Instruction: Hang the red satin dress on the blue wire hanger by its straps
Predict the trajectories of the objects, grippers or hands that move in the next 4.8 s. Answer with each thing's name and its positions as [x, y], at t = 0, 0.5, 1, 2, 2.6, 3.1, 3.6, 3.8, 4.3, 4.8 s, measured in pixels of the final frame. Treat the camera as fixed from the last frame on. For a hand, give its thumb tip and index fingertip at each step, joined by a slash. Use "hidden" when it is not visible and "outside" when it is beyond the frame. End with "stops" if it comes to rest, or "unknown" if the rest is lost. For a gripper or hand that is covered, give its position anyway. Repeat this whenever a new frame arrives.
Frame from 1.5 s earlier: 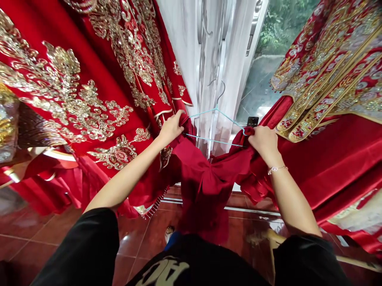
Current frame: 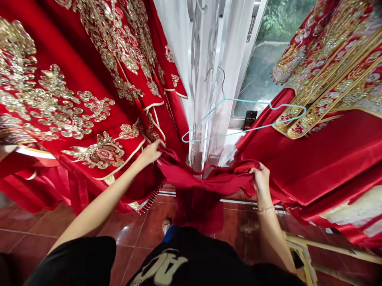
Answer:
red satin dress: [202, 191] [203, 201] [204, 211] [200, 205] [192, 203] [200, 206] [200, 209] [197, 213] stops
left hand: [159, 153]/[165, 147] [162, 177]/[172, 173] [166, 206]/[170, 207] [179, 184]/[176, 178] [210, 190]/[207, 192] [208, 186]/[202, 189] [190, 188]/[190, 193] [198, 194]/[199, 195] [189, 201]/[190, 201] [156, 207]/[153, 212]
right hand: [252, 169]/[251, 167] [243, 181]/[247, 182] [240, 191]/[243, 190] [227, 191]/[229, 188] [211, 195]/[217, 182] [209, 198]/[215, 184] [236, 206]/[235, 202] [226, 209]/[221, 200] [200, 199]/[202, 209] [229, 198]/[225, 190]

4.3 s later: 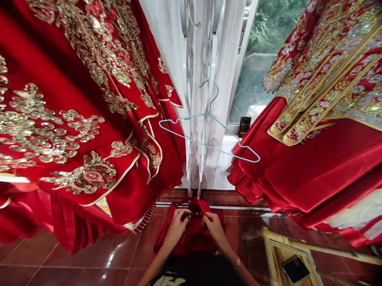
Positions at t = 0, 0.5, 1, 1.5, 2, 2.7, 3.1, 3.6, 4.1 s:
red satin dress: [193, 229] [196, 229] [201, 202] [197, 199] [192, 203] [195, 201] [196, 202] [197, 205] [200, 199]
left hand: [189, 217]/[190, 216] [153, 226]/[149, 232] [150, 166]/[156, 155] [145, 154]/[150, 150] [145, 143]/[154, 141] [141, 133]/[153, 129] [147, 120]/[162, 127] [162, 127]/[163, 128] [176, 187]/[171, 195]
right hand: [200, 214]/[202, 224] [231, 211]/[226, 201] [265, 162]/[264, 151] [239, 148]/[236, 146] [252, 141]/[247, 143] [251, 142]/[244, 144] [251, 142]/[242, 143] [245, 143]/[237, 143] [232, 182]/[228, 177]

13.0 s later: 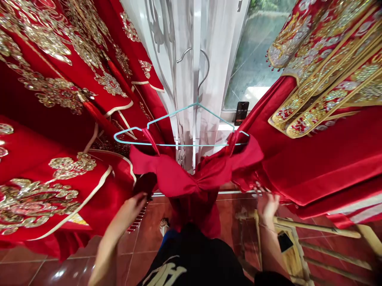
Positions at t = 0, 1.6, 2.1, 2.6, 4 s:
red satin dress: [196, 187] [189, 189] [190, 185] [190, 182] [188, 196]
left hand: [150, 194]/[151, 197] [111, 139]/[95, 138] unknown
right hand: [273, 186]/[274, 188] [255, 120]/[244, 113] [235, 118]/[225, 123] [230, 115]/[222, 119] [217, 112]/[200, 102]

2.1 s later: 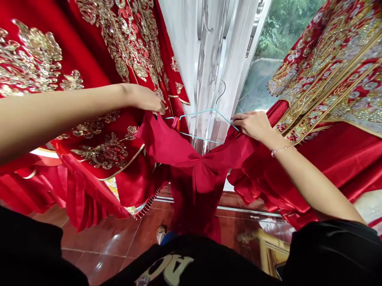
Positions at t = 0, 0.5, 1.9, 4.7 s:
right hand: [238, 124]/[231, 127] [235, 122]/[229, 125] [226, 118]/[214, 111] [236, 137]/[233, 121]

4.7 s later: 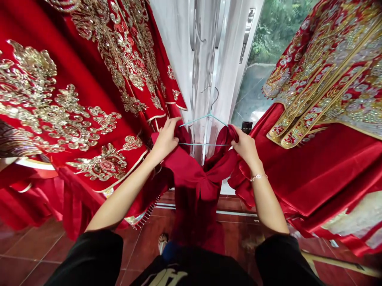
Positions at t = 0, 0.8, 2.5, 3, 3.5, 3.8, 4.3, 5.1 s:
red satin dress: [199, 187] [197, 184] [202, 203] [202, 215] [202, 218] [199, 216] [194, 216] [193, 221]
left hand: [174, 139]/[183, 119] [171, 136]/[178, 123] [162, 176]/[170, 171] [164, 193]/[169, 195] [176, 205]/[174, 207] [190, 203]/[188, 197] [179, 189]/[181, 196] [199, 203]/[198, 200]
right hand: [234, 141]/[231, 125] [240, 140]/[236, 133] [242, 182]/[248, 182] [238, 193]/[247, 192] [223, 196]/[232, 192] [213, 198]/[220, 193] [211, 205]/[217, 198] [204, 210]/[210, 201]

